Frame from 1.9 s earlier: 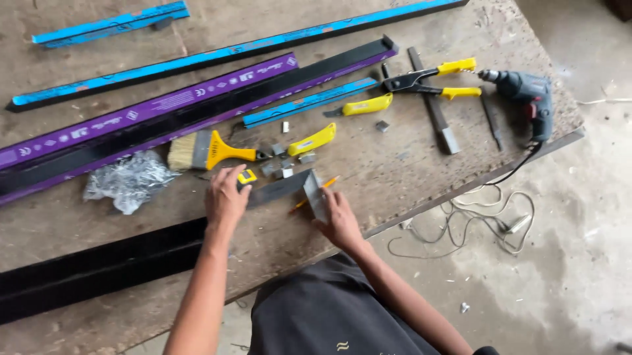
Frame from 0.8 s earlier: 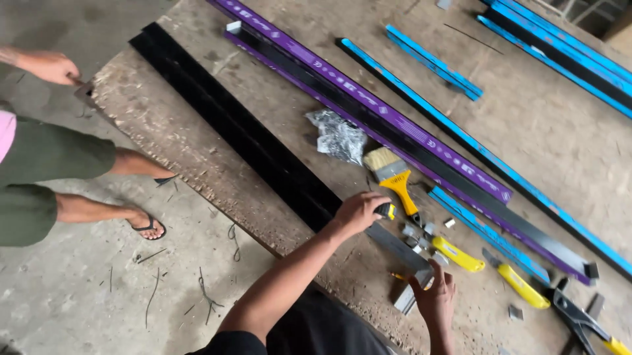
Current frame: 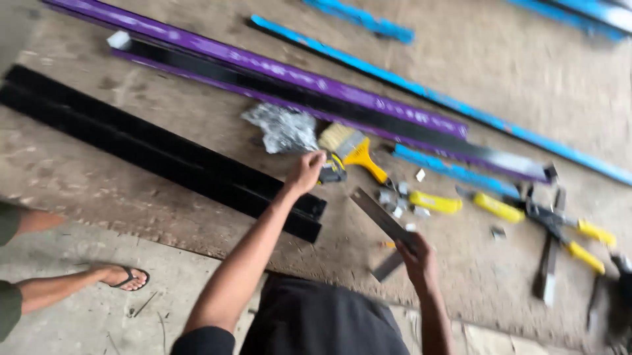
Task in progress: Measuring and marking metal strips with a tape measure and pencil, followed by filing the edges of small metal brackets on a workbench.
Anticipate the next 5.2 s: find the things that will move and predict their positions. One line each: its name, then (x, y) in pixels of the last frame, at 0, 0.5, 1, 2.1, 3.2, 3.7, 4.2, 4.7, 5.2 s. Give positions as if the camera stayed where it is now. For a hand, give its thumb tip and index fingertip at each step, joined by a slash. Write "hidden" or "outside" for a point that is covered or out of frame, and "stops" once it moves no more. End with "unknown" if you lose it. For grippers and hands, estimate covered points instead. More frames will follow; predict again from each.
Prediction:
yellow and black tape measure: (331, 170) (349, 168) (346, 174) stops
small metal angle bracket: (498, 233) (498, 233) (495, 223) (468, 252) (502, 244) (422, 258) (418, 265) (471, 260) (478, 262)
small metal angle bracket: hidden hidden hidden hidden hidden hidden hidden (491, 245) (400, 263)
left hand: (323, 156)/(322, 154) (361, 165)/(365, 155) (497, 232)/(504, 228) (475, 254)/(470, 247) (505, 240)/(502, 231) (418, 255)/(416, 245) (416, 261)/(416, 253) (472, 245)/(463, 241) (402, 265)/(396, 260)
right hand: (396, 244)/(401, 236) (433, 253)/(435, 242) (566, 267)/(582, 263) outside (614, 268)/outside (495, 231)/(499, 223) (427, 221)/(423, 211) (491, 249)/(489, 240) (443, 254)/(441, 248)

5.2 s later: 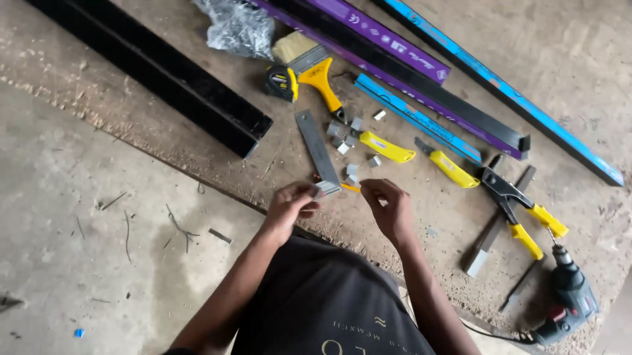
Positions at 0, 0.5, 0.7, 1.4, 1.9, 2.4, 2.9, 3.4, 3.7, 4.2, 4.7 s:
small metal angle bracket: (318, 192) (271, 184) (279, 179) (256, 153) (272, 177) (272, 191) (276, 201) (285, 207) (286, 209) (286, 203) (302, 198)
left hand: (317, 193)/(316, 189) (277, 190)/(273, 181) (280, 183)/(278, 177) (256, 146)/(257, 151) (264, 178)/(263, 175) (263, 200)/(260, 198) (271, 207)/(272, 202) (282, 208)/(283, 204) (283, 211)/(283, 206) (284, 209)/(284, 206) (305, 203)/(305, 201)
right hand: (359, 191)/(359, 184) (332, 149)/(333, 139) (335, 133)/(334, 123) (254, 149)/(252, 145) (277, 170)/(280, 171) (283, 182)/(281, 181) (286, 195)/(288, 195) (290, 201)/(295, 201) (291, 205)/(298, 202) (289, 204)/(298, 202) (303, 197)/(311, 201)

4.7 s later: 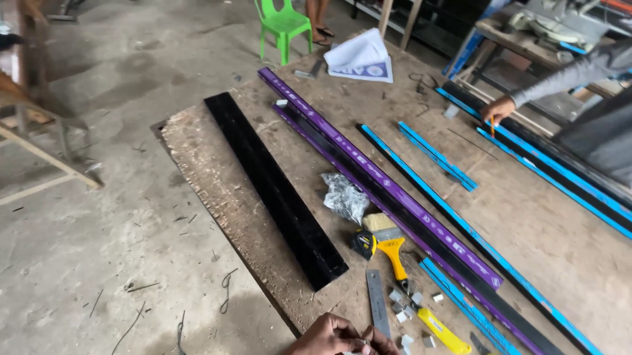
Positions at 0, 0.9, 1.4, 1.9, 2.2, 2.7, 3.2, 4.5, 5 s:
small metal angle bracket: (361, 343) outside outside outside outside outside outside outside outside
left hand: (367, 348)/(366, 347) outside outside outside outside outside outside outside outside
right hand: (362, 344)/(366, 351) outside outside outside outside outside outside outside outside

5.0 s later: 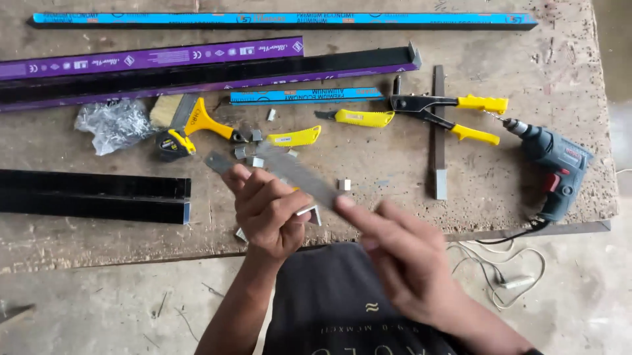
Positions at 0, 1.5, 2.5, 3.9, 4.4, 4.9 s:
small flat metal file: (304, 181) hidden (225, 146) (480, 117) (434, 153) (413, 159)
small metal angle bracket: (310, 212) hidden (258, 129) (363, 180) (359, 187) (355, 194)
left hand: (298, 206)/(309, 202) (255, 177)/(279, 147) (284, 149)/(291, 148) (369, 168)/(368, 205) (379, 199)/(379, 205) (409, 162)/(391, 169)

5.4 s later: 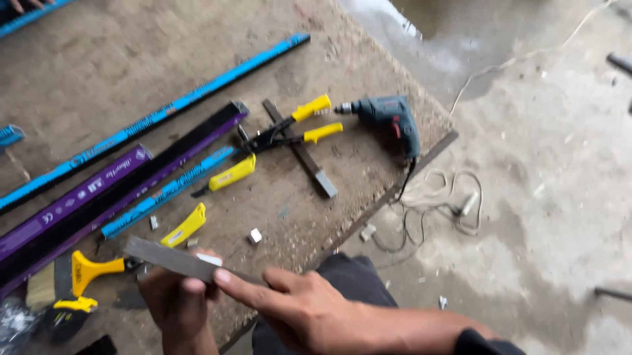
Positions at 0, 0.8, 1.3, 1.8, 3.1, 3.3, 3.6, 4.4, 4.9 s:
small flat metal file: (180, 263) (163, 287) (136, 246) (44, 316) hidden hidden outside (104, 317) (282, 182)
small metal angle bracket: (208, 261) (184, 301) (143, 321) outside outside outside outside (86, 326) (127, 301)
left hand: (190, 283)/(208, 265) (181, 312)/(195, 311) (143, 342)/(173, 327) outside outside outside outside (82, 327)/(91, 316) (190, 245)/(188, 245)
right hand: (264, 312)/(226, 278) (237, 307)/(195, 286) (215, 261)/(165, 245) outside/(147, 348) unknown

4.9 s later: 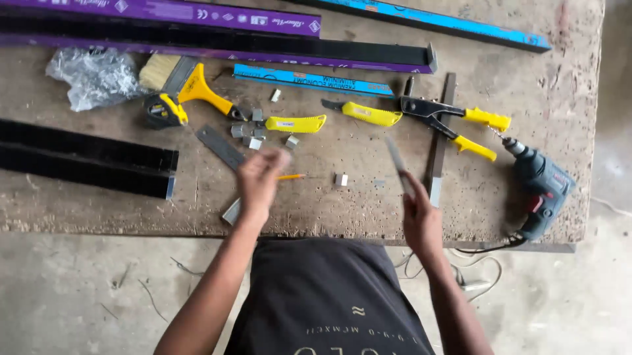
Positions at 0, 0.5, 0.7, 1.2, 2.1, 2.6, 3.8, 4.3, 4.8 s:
small flat metal file: (399, 168) (404, 179) (411, 175) (392, 179) (294, 141) (296, 92) (305, 59) (332, 92) (310, 88)
small metal angle bracket: (292, 142) (292, 142) (292, 142) (305, 143) (266, 119) (301, 124) (312, 64) (284, 69) (306, 56)
left hand: (285, 153)/(282, 151) (269, 148)/(270, 141) (231, 152)/(231, 145) (307, 139)/(312, 139) (258, 122)/(289, 101) (305, 124)/(326, 121) (304, 70)/(319, 75) (282, 66)/(285, 80) (298, 64)/(311, 69)
right hand: (403, 198)/(400, 172) (399, 203)/(411, 185) (405, 193)/(412, 191) (391, 208)/(393, 185) (320, 189)/(308, 147) (322, 172)/(315, 125) (326, 106)/(319, 73) (353, 133)/(345, 105) (336, 130)/(327, 96)

